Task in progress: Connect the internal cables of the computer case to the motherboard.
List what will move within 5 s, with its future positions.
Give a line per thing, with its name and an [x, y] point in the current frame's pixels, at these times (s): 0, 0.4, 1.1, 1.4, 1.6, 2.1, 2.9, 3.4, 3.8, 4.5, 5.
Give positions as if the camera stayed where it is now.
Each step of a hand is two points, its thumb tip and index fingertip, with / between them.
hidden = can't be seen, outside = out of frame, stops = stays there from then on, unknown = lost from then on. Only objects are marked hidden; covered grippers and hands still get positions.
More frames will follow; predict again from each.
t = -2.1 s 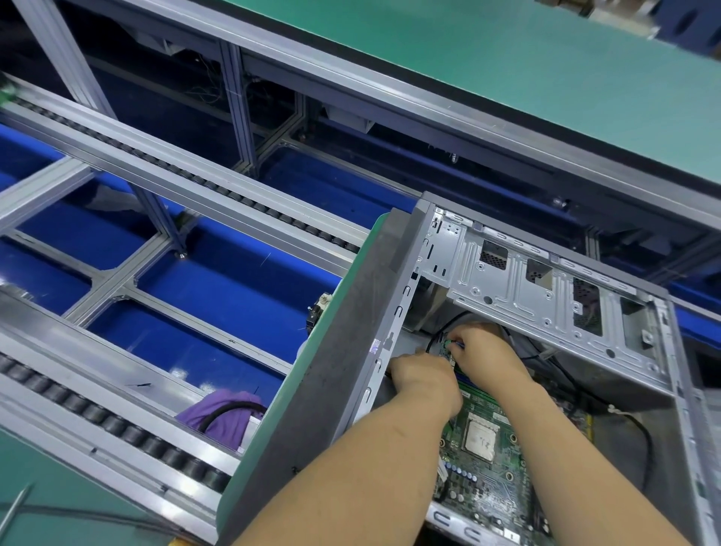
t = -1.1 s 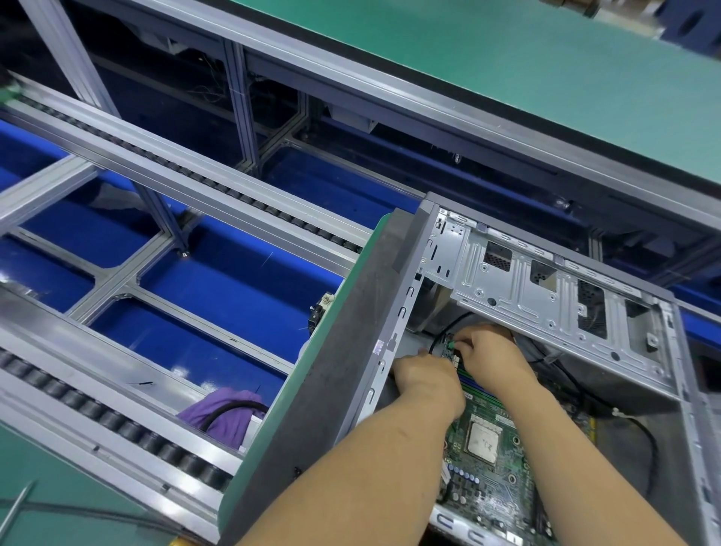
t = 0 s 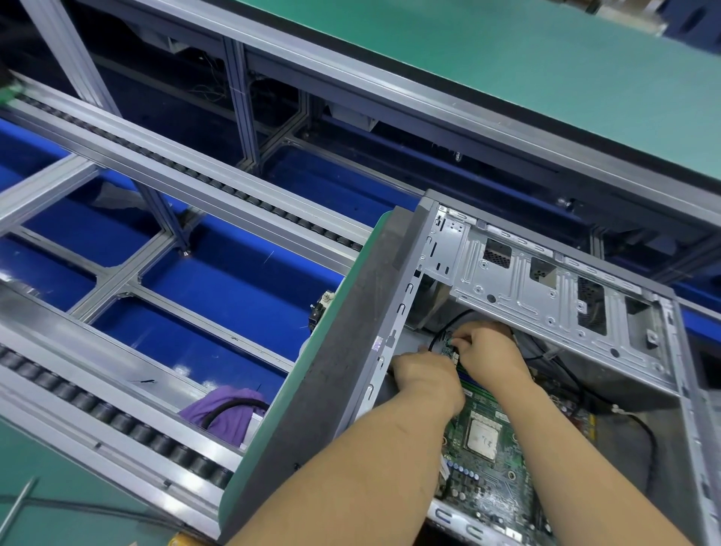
black cable with green connector: [442, 330] [441, 329] [441, 329] [444, 329] [444, 328] [421, 356] stops
black cable with yellow connector: [579, 388] [579, 388] [579, 388] [579, 388] [579, 388] [579, 388] [581, 414] [586, 414] [582, 388] [576, 390] [575, 391]
left hand: [438, 391]/[428, 367] [438, 390]/[428, 367] [438, 388]/[429, 366] [438, 390]/[429, 369] [438, 378]/[428, 357] [503, 408]/[506, 380] [590, 453]/[586, 449] [587, 454]/[592, 446] [583, 416]/[585, 409] [592, 419]/[581, 400] [590, 420]/[584, 408]
right hand: [456, 340]/[453, 344] [457, 341]/[449, 341] [455, 342]/[451, 347] [455, 343]/[450, 340] [462, 359]/[456, 354] [536, 430]/[541, 412] outside/[707, 357] [688, 358]/[674, 355] [692, 361]/[678, 353] stops

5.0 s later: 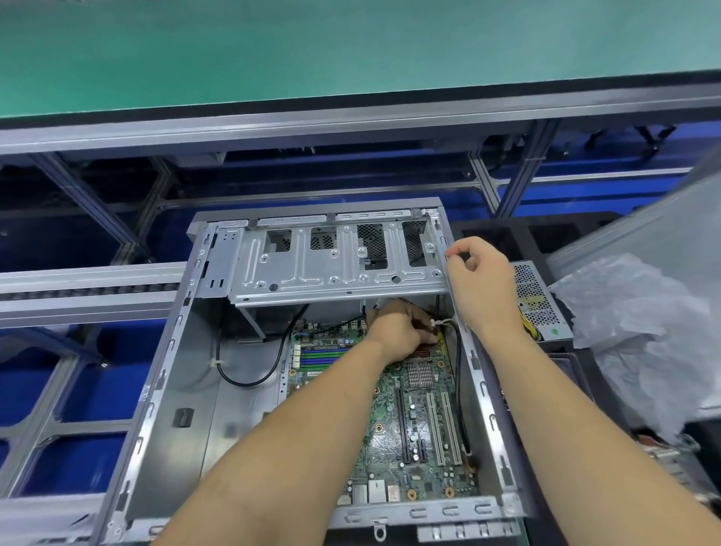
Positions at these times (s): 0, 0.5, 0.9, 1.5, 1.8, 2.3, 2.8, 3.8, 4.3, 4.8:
left hand: [436, 339]/[430, 331] [440, 338]/[435, 334] [439, 334]/[433, 332] [443, 329]/[437, 323] [442, 333]/[436, 323] [446, 331]/[437, 321] [445, 325]/[437, 319] [440, 327]/[436, 324] [431, 330]/[436, 320] [304, 333]/[300, 325]
right hand: [456, 258]/[443, 255] [457, 258]/[444, 255] [456, 259]/[444, 255] [457, 260]/[445, 255] [457, 260]/[445, 255] [456, 260]/[444, 254] [456, 260]/[444, 255] [457, 261]/[444, 254] [455, 258]/[444, 256] [378, 308]/[379, 310]

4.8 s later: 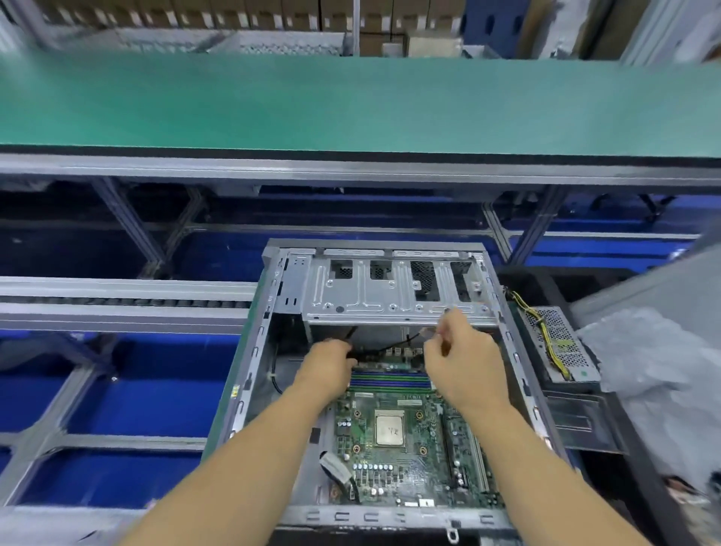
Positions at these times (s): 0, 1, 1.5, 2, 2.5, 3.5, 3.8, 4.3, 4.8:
thin black cable with small connector: [392, 346] [386, 332] [397, 345] [412, 354] [420, 338] [396, 340] stops
left hand: [352, 356]/[346, 349] [349, 344]/[350, 347] [390, 346]/[383, 359] [403, 367]/[403, 368] [437, 370]/[434, 370] [452, 357]/[450, 364] [463, 353]/[471, 346] [464, 351]/[471, 346] [456, 357]/[467, 356]
right hand: [434, 336]/[436, 338] [419, 343]/[413, 346] [402, 357]/[399, 357] [418, 364]/[411, 361] [486, 282]/[494, 257] [499, 278]/[486, 283] stops

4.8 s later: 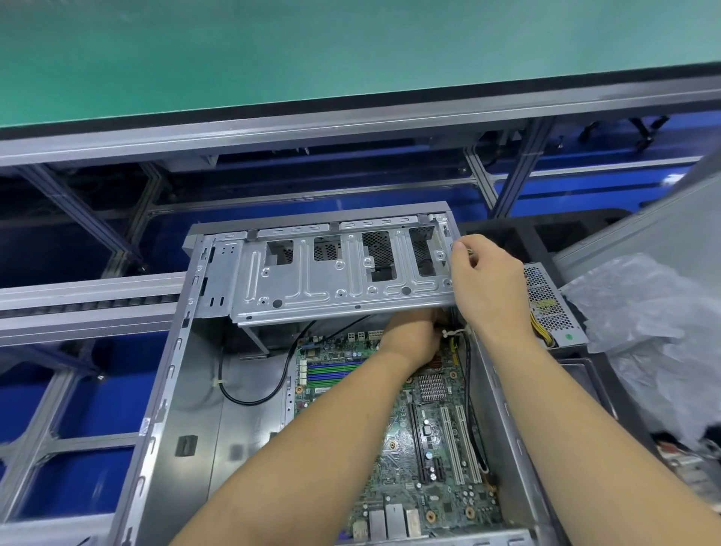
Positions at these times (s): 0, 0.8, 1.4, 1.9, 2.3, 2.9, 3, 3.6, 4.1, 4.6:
thin black cable with small connector: [353, 324] [350, 325] [401, 318] [352, 322] [348, 322] [337, 322] [336, 323] [345, 318] stops
metal CPU heatsink with copper pipes: [687, 464] [687, 464] [687, 464] [687, 464] [687, 464] [687, 464] [687, 464] [687, 464] [683, 484] [688, 475]
left hand: [427, 332]/[440, 329] [427, 336]/[447, 328] [397, 327]/[387, 349] [298, 354]/[298, 345] [292, 349]/[299, 342] [315, 339]/[317, 330] [311, 341]/[315, 332] [643, 379]/[618, 380] [707, 491]/[675, 455] [708, 450]/[697, 431]
right hand: [461, 244]/[452, 252] [460, 245]/[450, 248] [458, 247]/[456, 257] [397, 326]/[409, 343] [382, 312]/[391, 331] [335, 370]/[348, 351] [327, 362]/[328, 354] [584, 391]/[617, 424] outside [697, 428]/[720, 451]

